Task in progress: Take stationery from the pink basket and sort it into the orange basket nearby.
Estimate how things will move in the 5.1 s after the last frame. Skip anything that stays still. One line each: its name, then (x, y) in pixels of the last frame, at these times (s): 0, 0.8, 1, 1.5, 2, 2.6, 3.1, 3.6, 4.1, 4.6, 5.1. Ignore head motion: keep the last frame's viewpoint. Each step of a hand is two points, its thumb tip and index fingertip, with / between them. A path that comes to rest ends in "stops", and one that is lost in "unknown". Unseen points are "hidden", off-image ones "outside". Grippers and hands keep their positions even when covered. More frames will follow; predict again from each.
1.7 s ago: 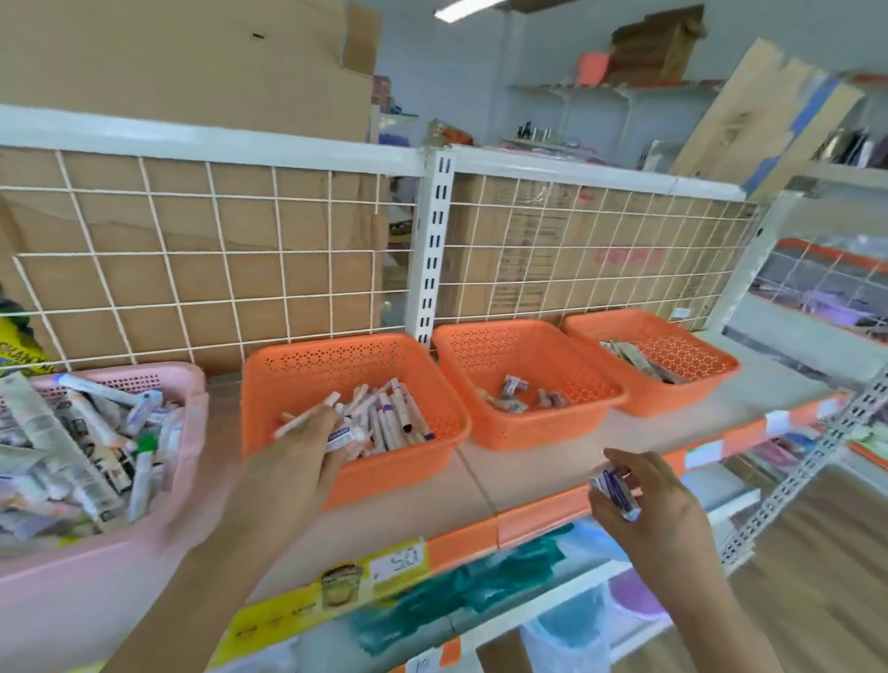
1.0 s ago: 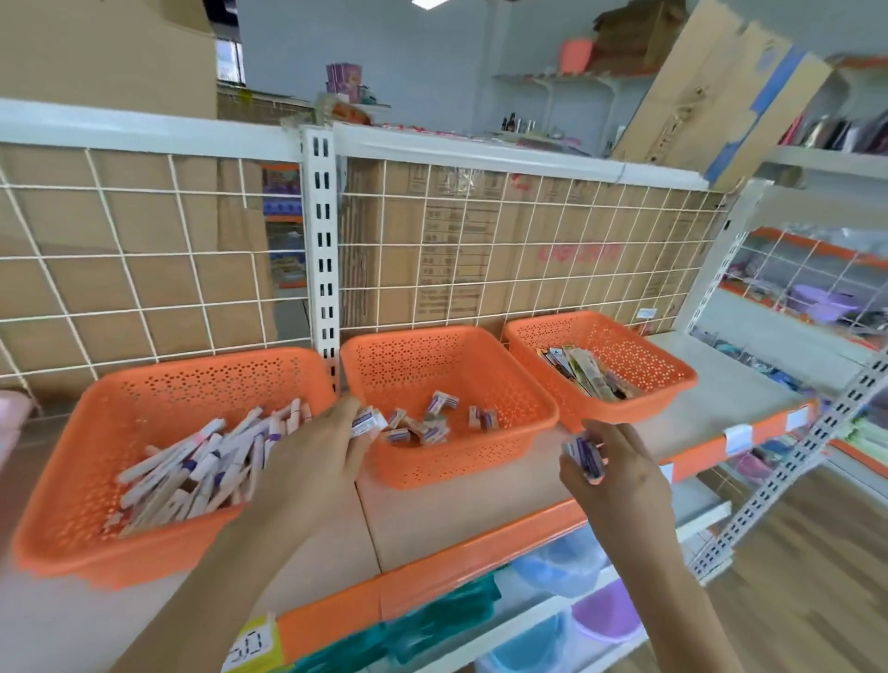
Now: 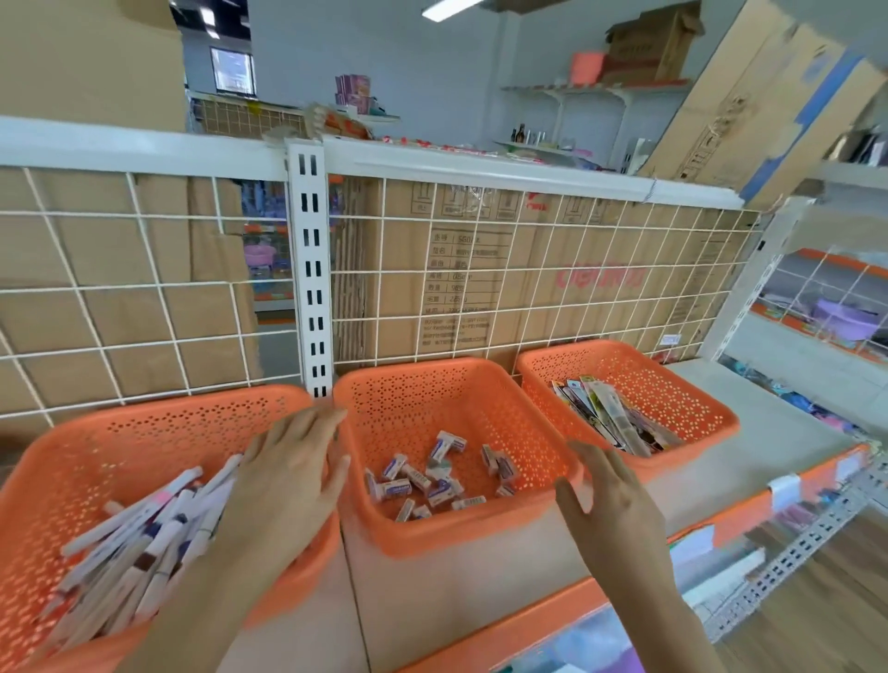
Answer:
long clear and white pen refill packs: outside outside outside outside outside outside outside outside (2, 619) outside outside
left hand: (338, 470)/(339, 427) outside outside outside outside outside outside outside outside outside outside
right hand: (558, 485)/(564, 444) outside/(346, 668) outside outside outside outside outside outside (21, 520)/(15, 512) outside outside

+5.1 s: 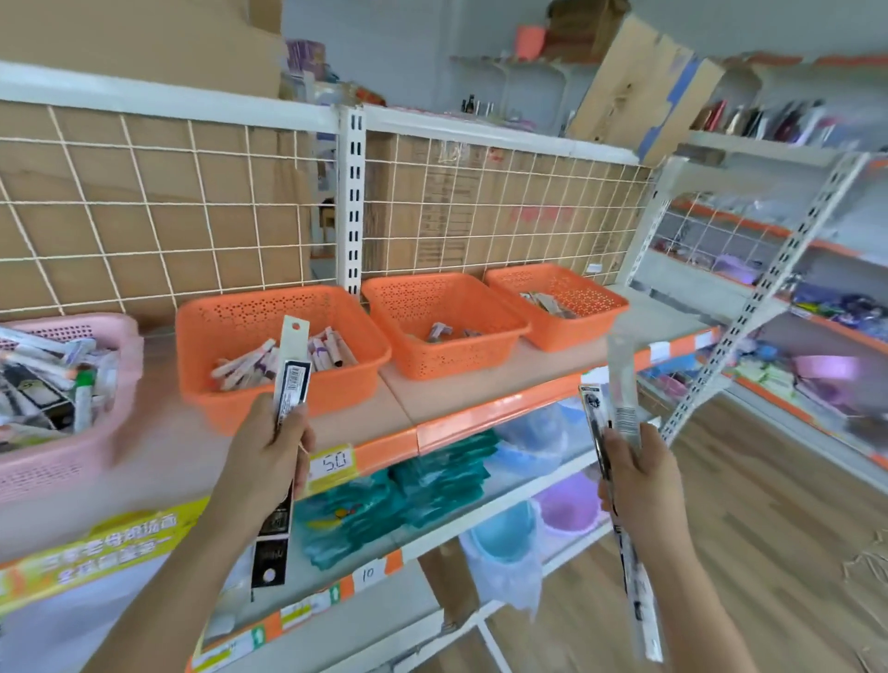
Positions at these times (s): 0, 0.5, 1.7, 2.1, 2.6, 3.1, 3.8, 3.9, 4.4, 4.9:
black and white pen refill packs: (283, 451) (387, 327) (533, 264) (535, 302) hidden hidden hidden hidden hidden hidden
long clear and white pen refill packs: (627, 493) (651, 398) (594, 244) (561, 307) (552, 308) (552, 308) hidden hidden hidden hidden
left hand: (298, 401)/(301, 419) (400, 298)/(403, 313) (533, 242)/(534, 247) (536, 284)/(511, 259) (493, 288)/(485, 270) (370, 384)/(360, 362) (52, 545)/(15, 504) (4, 547)/outside outside outside
right hand: (614, 432)/(617, 451) (647, 360)/(653, 371) (591, 227)/(590, 225) (558, 291)/(544, 278) (598, 281)/(598, 270) (566, 347)/(569, 328) (380, 336)/(373, 312) (346, 328)/(339, 302) (217, 333)/(203, 309) (13, 356)/(2, 324)

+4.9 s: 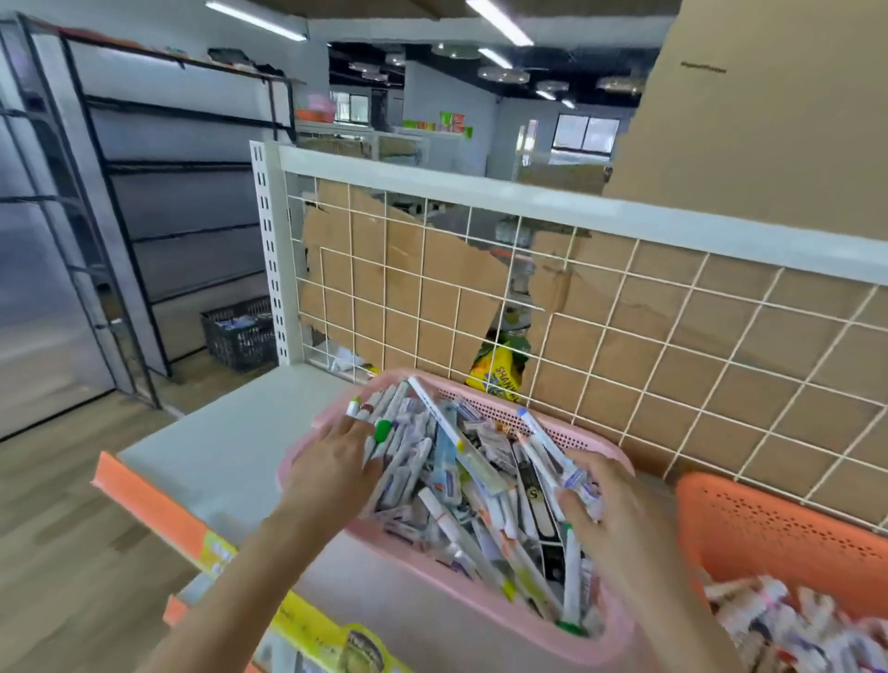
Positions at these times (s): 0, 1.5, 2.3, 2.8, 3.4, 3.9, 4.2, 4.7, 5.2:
white markers with green and red ends: (382, 405) (395, 378) (394, 347) (406, 348) (550, 392) (788, 562) (786, 646) (786, 646) hidden
white markers with blue caps: (548, 444) (528, 423) (502, 379) (621, 423) outside outside outside outside hidden
left hand: (380, 447)/(376, 417) (386, 398)/(387, 353) (395, 369)/(388, 329) (403, 374)/(405, 334) (545, 423)/(553, 382) (786, 616)/(784, 499) (787, 590)/(789, 524) (536, 516)/(532, 467) (396, 463)/(393, 432)
right hand: (554, 489)/(557, 447) (524, 449)/(542, 438) (513, 395)/(521, 401) (620, 415)/(628, 430) outside outside outside unknown

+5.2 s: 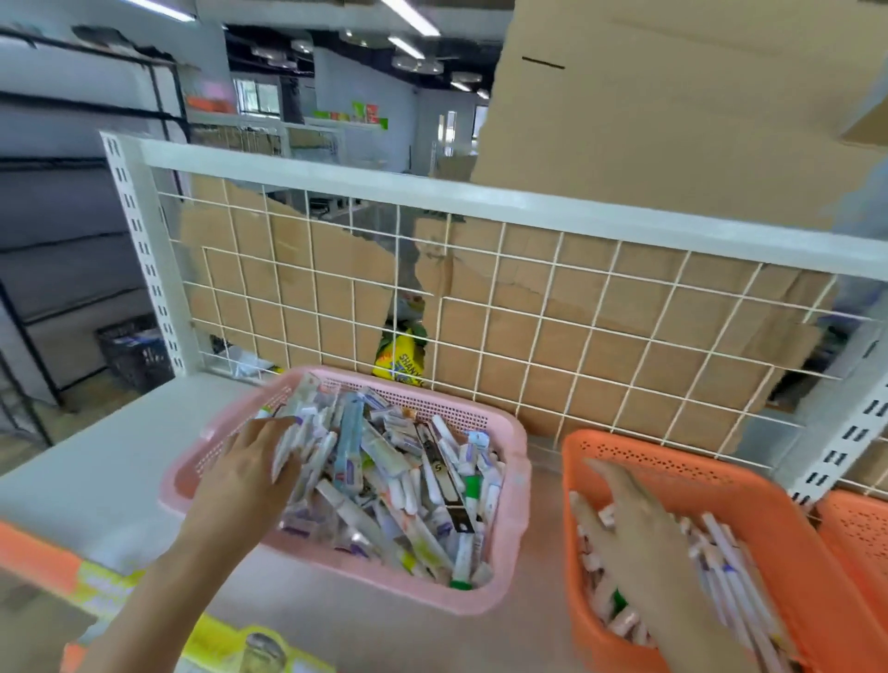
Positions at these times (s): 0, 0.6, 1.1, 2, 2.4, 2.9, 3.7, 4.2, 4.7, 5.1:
light blue pen refill packs: (350, 441) (350, 441) (360, 428) (450, 416) (454, 419) (464, 419) (610, 450) (865, 604) outside outside
orange and white pen refill packs: (384, 452) hidden hidden (364, 463) (373, 503) (409, 503) (415, 337) (482, 389) (702, 524) outside
left hand: (293, 461)/(289, 430) (306, 413)/(312, 374) (312, 411)/(322, 383) (369, 474)/(387, 446) (388, 491)/(397, 472) (396, 488)/(406, 480) (415, 361)/(407, 367) (462, 415)/(449, 423) (612, 525)/(591, 525) (818, 613)/(780, 614)
right hand: (569, 498)/(581, 459) (361, 433)/(377, 448) (348, 438)/(369, 430) (443, 420)/(433, 413) (446, 420)/(435, 411) (453, 421)/(446, 412) (595, 456)/(590, 460) (842, 630)/(852, 650) outside unknown

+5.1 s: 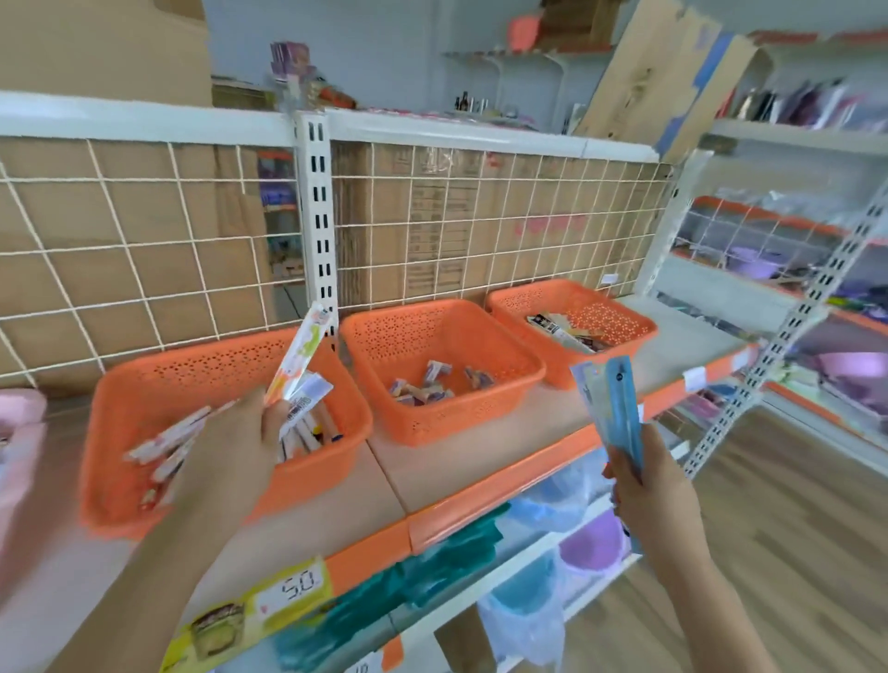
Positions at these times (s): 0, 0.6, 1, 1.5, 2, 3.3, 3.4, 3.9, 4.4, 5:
light blue pen refill packs: (617, 416) (651, 379) (630, 321) (589, 287) (579, 337) (579, 337) hidden hidden hidden hidden
orange and white pen refill packs: (296, 368) (417, 283) (490, 240) (608, 216) (603, 295) (583, 333) hidden hidden hidden hidden
left hand: (277, 398)/(265, 414) (393, 328)/(385, 347) (435, 288)/(426, 305) (557, 249)/(555, 250) (556, 310)/(543, 288) outside outside outside outside outside
right hand: (614, 448)/(617, 448) (644, 396)/(648, 399) (629, 328)/(633, 328) (601, 288)/(592, 281) (605, 312)/(594, 294) (432, 433)/(422, 398) (384, 433)/(371, 395) (94, 413)/(85, 377) outside outside

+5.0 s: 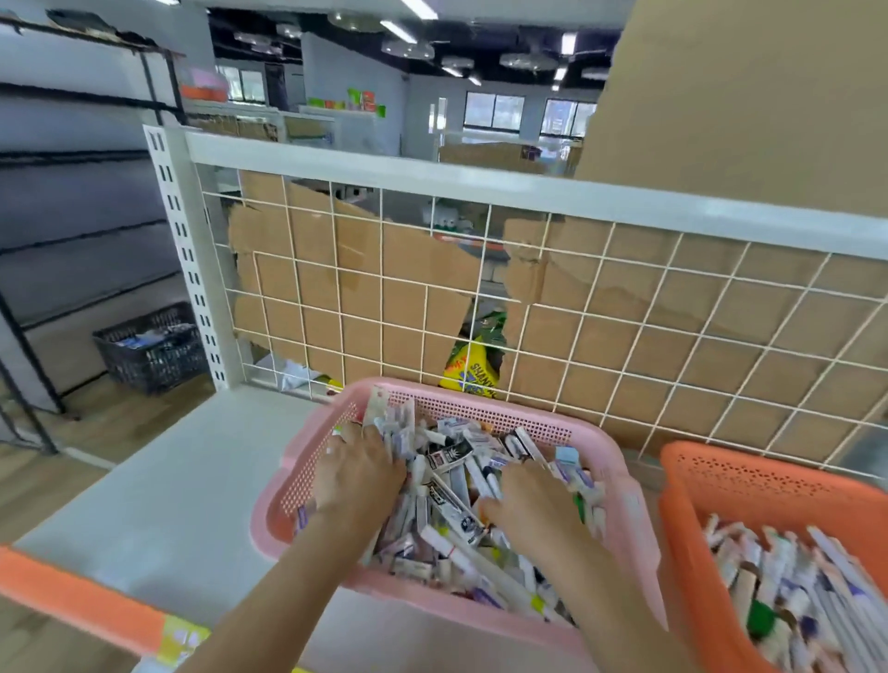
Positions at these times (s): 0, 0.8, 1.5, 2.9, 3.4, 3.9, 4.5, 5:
white markers with purple band: (382, 430) (390, 423) (405, 379) hidden hidden hidden hidden hidden
white markers with black band: (486, 486) (500, 441) (762, 480) hidden (865, 583) stops
left hand: (397, 443)/(368, 427) (379, 433)/(370, 420) (403, 398)/(387, 414) (741, 517)/(752, 476) (488, 460)/(498, 437) (493, 443)/(499, 419) (481, 450)/(501, 432) (482, 444)/(489, 429)
right hand: (486, 493)/(511, 504) (497, 450)/(501, 440) (755, 500)/(761, 490) unknown

